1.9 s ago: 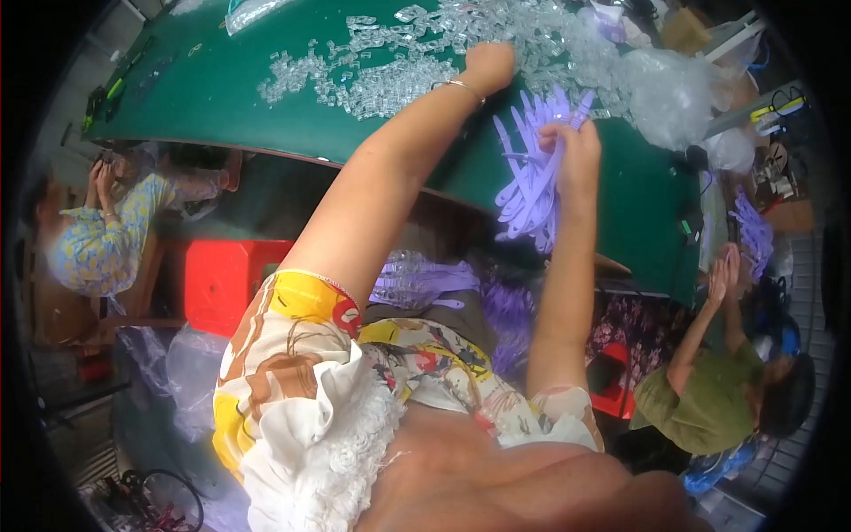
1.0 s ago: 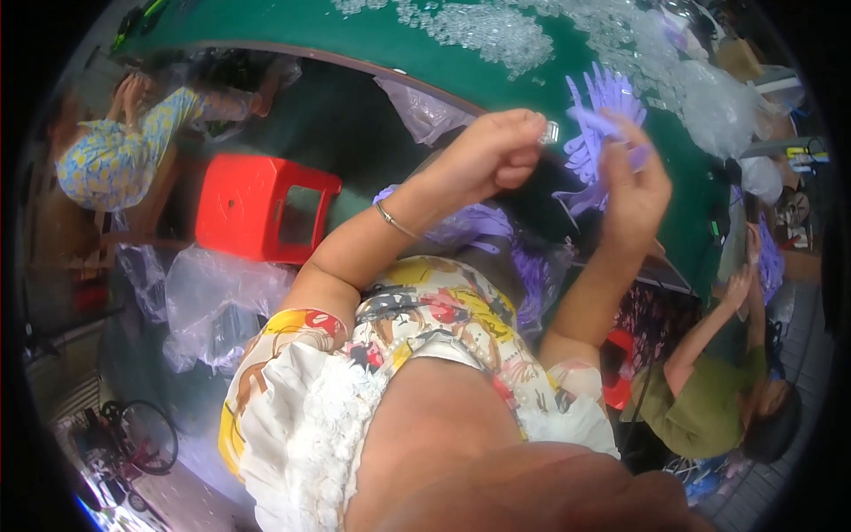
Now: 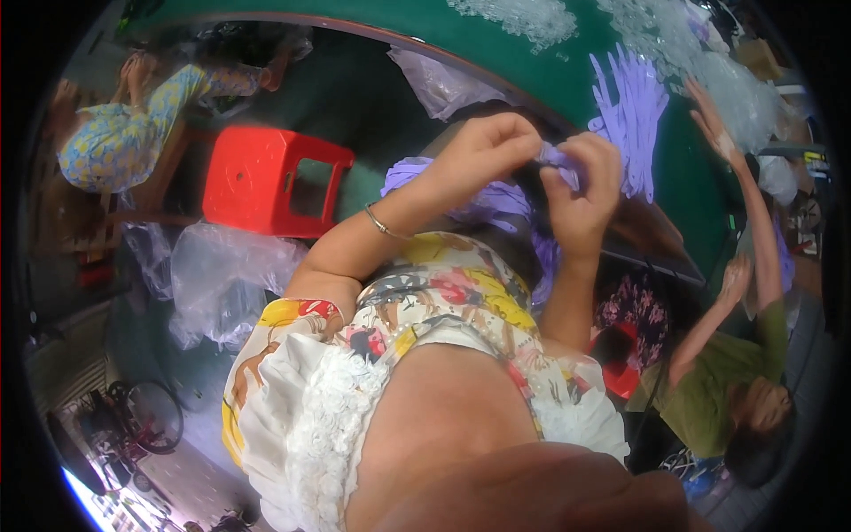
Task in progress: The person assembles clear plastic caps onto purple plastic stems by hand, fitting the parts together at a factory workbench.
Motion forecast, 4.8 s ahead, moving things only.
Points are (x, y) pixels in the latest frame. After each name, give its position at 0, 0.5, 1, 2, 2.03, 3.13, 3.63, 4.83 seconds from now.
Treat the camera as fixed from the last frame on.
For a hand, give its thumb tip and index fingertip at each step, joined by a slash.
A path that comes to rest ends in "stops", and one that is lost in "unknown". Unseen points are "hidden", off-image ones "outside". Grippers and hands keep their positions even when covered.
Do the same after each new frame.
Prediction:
clear plastic cap: (544, 152) (536, 164) hidden hidden hidden (506, 142) (499, 139) (538, 137)
purple plastic stem: (561, 162) (558, 170) (551, 165) (535, 168) (535, 170) (545, 156) (544, 160) (548, 153)
left hand: (531, 133)/(534, 145) (535, 152)/(544, 153) (531, 155)/(533, 159) (529, 174)/(521, 172) (531, 177)/(523, 175) (513, 143)/(516, 142) (518, 146)/(522, 138) (520, 116)/(517, 161)
right hand: (555, 155)/(568, 149) (558, 165)/(558, 158) (529, 177)/(541, 157) (544, 164)/(536, 183) (543, 167)/(536, 186) (534, 160)/(552, 138) (530, 166)/(546, 149) (543, 158)/(551, 143)

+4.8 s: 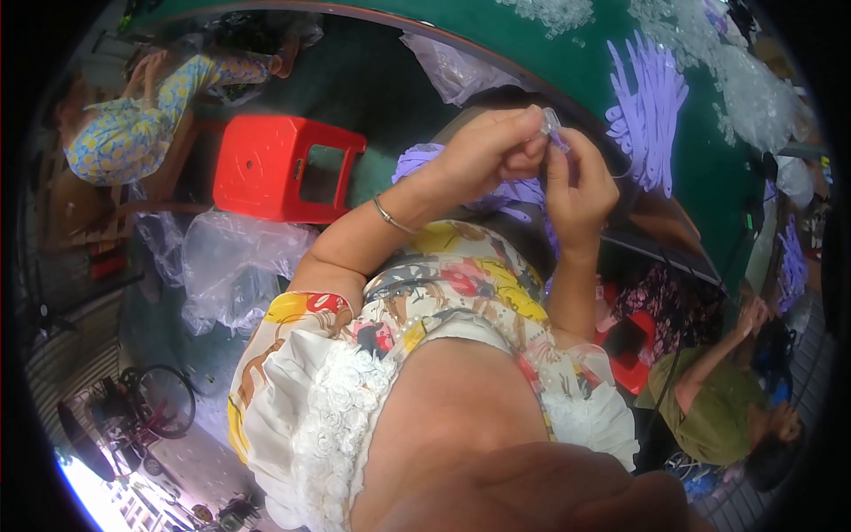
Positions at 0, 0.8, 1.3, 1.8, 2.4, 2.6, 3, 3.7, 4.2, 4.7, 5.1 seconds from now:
clear plastic cap: (549, 124) (543, 150) (513, 156) hidden hidden hidden hidden (499, 171) (469, 154) hidden hidden
purple plastic stem: (560, 141) (561, 161) (530, 150) (535, 152) (525, 154) (550, 180) (543, 158) (559, 187) (510, 172) hidden hidden
left hand: (530, 102)/(527, 150) (536, 147)/(535, 152) (527, 135)/(524, 149) (529, 147)/(528, 145) (535, 167)/(528, 162) (540, 170)/(533, 186) (534, 139)/(527, 174) (459, 170)/(474, 153) (419, 166)/(421, 146) (484, 131)/(487, 121) outside
right hand: (555, 146)/(563, 130) (575, 158)/(565, 161) (528, 162)/(535, 145) (527, 162)/(542, 142) (547, 156)/(543, 170) (563, 172)/(550, 193) (532, 167)/(547, 148) (552, 203)/(560, 180) (625, 110)/(634, 100) (638, 73)/(644, 66) (630, 73)/(635, 60)

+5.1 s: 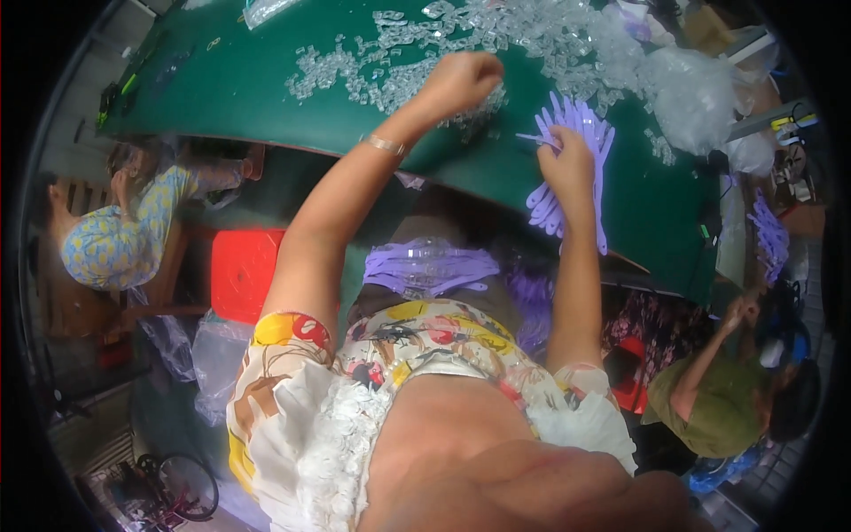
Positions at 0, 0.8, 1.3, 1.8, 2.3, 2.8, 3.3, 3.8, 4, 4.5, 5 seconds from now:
clear plastic cap: hidden (564, 93) (531, 174) (491, 188) (486, 197) (482, 207) (480, 215) (456, 228) hidden hidden hidden
purple plastic stem: (540, 140) (588, 174) (547, 192) (511, 206) (509, 209) (500, 215) (496, 223) (484, 221) (496, 238) (484, 230) (466, 241)
left hand: (500, 81)/(496, 73) (549, 92)/(556, 90) (516, 155)/(521, 184) (474, 169)/(484, 197) (469, 177)/(477, 206) (467, 190)/(479, 210) (472, 211)/(476, 212) (463, 214)/(465, 223) (455, 225)/(456, 233) (472, 231)/(475, 240) (477, 251)/(472, 250)
right hand: (552, 143)/(556, 126) (593, 163)/(580, 148) (557, 196)/(542, 185) (523, 204)/(504, 199) (519, 207)/(500, 203) (510, 210)/(491, 204) (513, 222)/(507, 223) (471, 234)/(482, 216) (471, 240)/(480, 219) (483, 227)/(485, 213) (485, 235)/(483, 250)

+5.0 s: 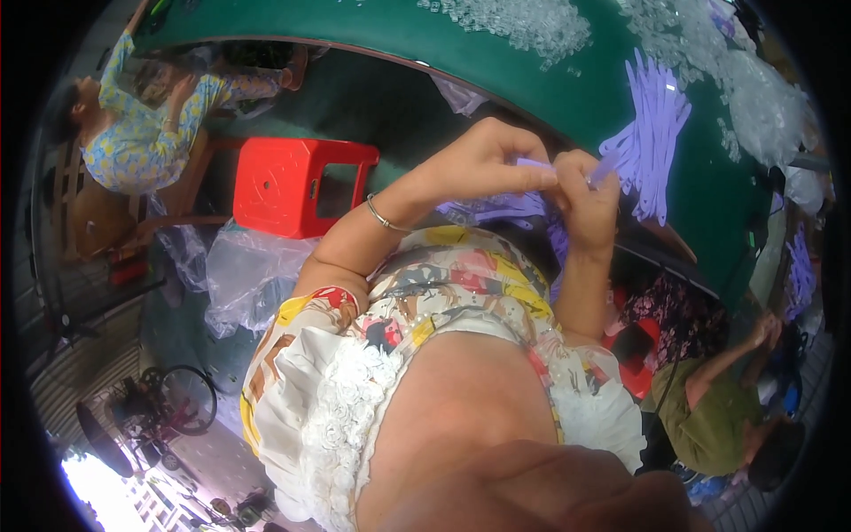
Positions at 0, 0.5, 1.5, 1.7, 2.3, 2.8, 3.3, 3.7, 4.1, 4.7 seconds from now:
clear plastic cap: hidden (533, 151) (559, 125) (556, 135) (551, 150) (544, 148) (536, 144) (529, 141) (521, 146) hidden
purple plastic stem: (539, 165) (558, 156) (567, 141) (561, 151) (555, 159) (547, 151) (542, 147) (549, 151) (545, 152) (525, 156)
left hand: (551, 178)/(541, 177) (532, 139)/(542, 156) (550, 121)/(537, 153) (548, 133)/(535, 164) (545, 144)/(526, 172) (537, 143)/(536, 156) (529, 138)/(530, 152) (524, 144)/(524, 147) (516, 142)/(534, 138) (514, 139)/(514, 153)
right hand: (561, 163)/(553, 180) (585, 153)/(569, 172) (581, 137)/(563, 145) (574, 145)/(558, 157) (564, 148)/(550, 159) (560, 142)/(544, 149) (552, 141)/(537, 146) (555, 153)/(550, 153) (520, 162)/(528, 137) (526, 162)/(526, 145)

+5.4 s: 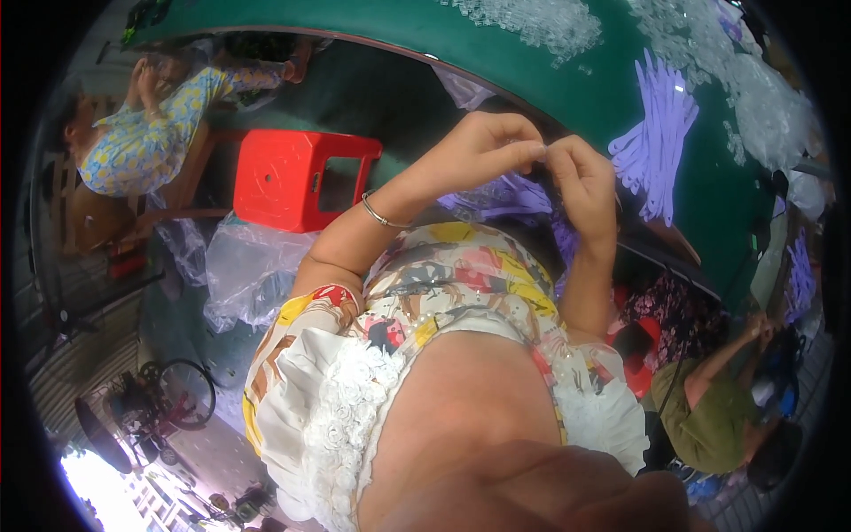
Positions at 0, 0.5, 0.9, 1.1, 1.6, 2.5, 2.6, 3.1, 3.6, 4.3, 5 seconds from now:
clear plastic cap: hidden hidden hidden hidden (532, 164) (535, 157) (532, 159) (487, 169) hidden hidden hidden
purple plastic stem: (539, 164) (556, 172) (551, 151) (560, 158) (563, 162) (567, 164) (574, 172) (531, 189) hidden hidden hidden
purple plastic stem: hidden hidden hidden hidden hidden hidden hidden hidden (690, 108) (746, 142) (648, 163)
left hand: (541, 151)/(540, 154) (543, 157)/(538, 178) (536, 131)/(547, 159) (540, 144)/(545, 160) (538, 162)/(543, 170) (529, 158)/(526, 160) (507, 161)/(509, 153) (439, 168)/(440, 150) (623, 65)/(628, 59) (649, 31)/(648, 35) (620, 104)/(618, 135)
right hand: (550, 148)/(551, 154) (580, 169)/(563, 192) (533, 161)/(552, 137) (541, 168)/(555, 141) (546, 177)/(559, 150) (551, 177)/(562, 151) (557, 182)/(566, 156) (669, 121)/(676, 115) (677, 105)/(681, 103) (745, 136)/(737, 128) (655, 164)/(641, 159)

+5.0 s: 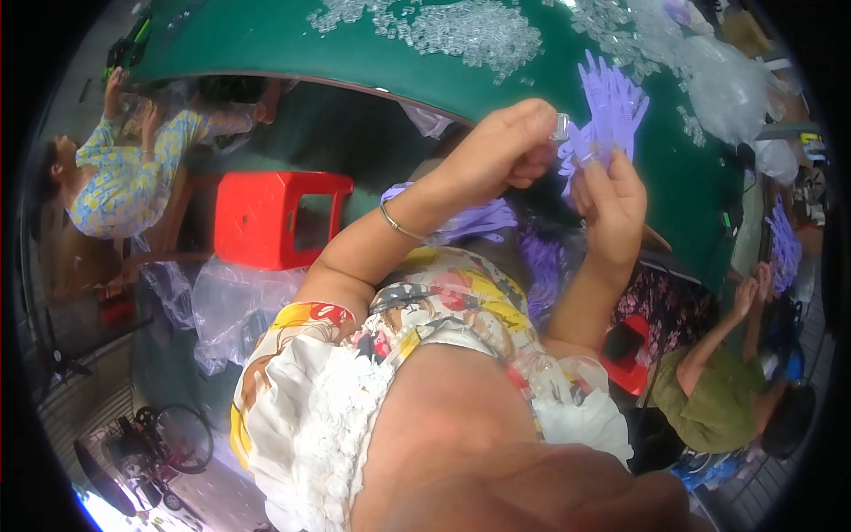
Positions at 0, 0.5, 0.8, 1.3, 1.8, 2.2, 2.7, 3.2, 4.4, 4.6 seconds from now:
clear plastic cap: (561, 126) (532, 151) (519, 148) (513, 162) (508, 177) hidden hidden hidden (476, 135) (483, 146)
purple plastic stem: (586, 157) (549, 155) (534, 162) (533, 169) (547, 193) (500, 206) (493, 186) (515, 178) (460, 179) (465, 227)
left hand: (545, 105)/(551, 136) (512, 125)/(519, 160) (509, 148)/(509, 157) (504, 157)/(508, 156) (502, 164)/(495, 172) (501, 170)/(497, 157) (498, 203)/(489, 190) (499, 172)/(495, 186) (468, 128)/(487, 148) (465, 127)/(482, 163)
right hand: (593, 156)/(580, 154) (552, 163)/(533, 163) (530, 160)/(529, 150) (534, 167)/(529, 162) (502, 186)/(514, 164) (496, 178)/(505, 160) (506, 185)/(505, 202) (488, 191)/(501, 169) (509, 151)/(511, 138) (503, 153)/(505, 141)

